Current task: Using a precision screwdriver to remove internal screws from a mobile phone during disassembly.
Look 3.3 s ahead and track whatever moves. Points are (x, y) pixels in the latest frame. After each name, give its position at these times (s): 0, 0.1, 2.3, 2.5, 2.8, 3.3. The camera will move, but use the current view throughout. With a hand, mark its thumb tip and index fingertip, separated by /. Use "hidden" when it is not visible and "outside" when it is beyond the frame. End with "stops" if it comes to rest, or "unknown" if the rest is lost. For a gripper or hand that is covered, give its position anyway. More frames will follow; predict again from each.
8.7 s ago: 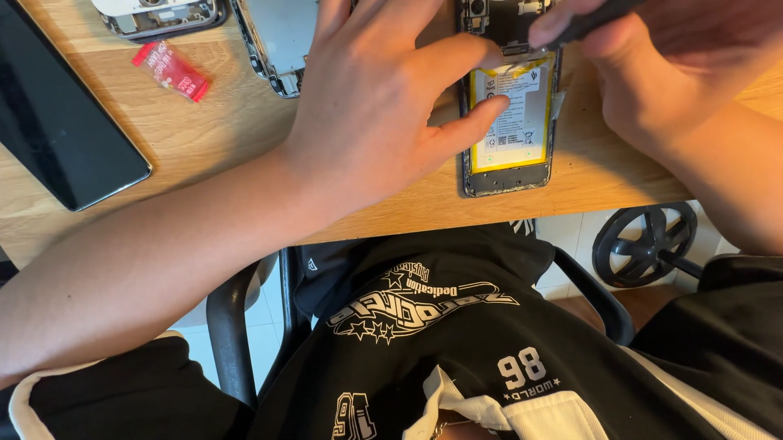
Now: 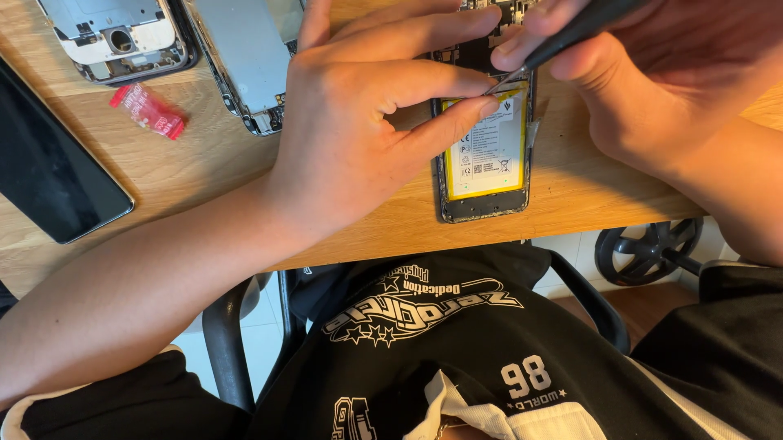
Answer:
black precision screwdriver: (575, 33) (580, 38) (636, 15) (633, 13) (628, 10) (662, 7)
left hand: (495, 89)/(496, 94) (498, 90)/(495, 96) (463, 157)/outside (462, 156)/outside (463, 157)/outside (468, 156)/outside
right hand: (562, 30)/(534, 39) (554, 40)/(526, 66) (581, 48)/outside unknown

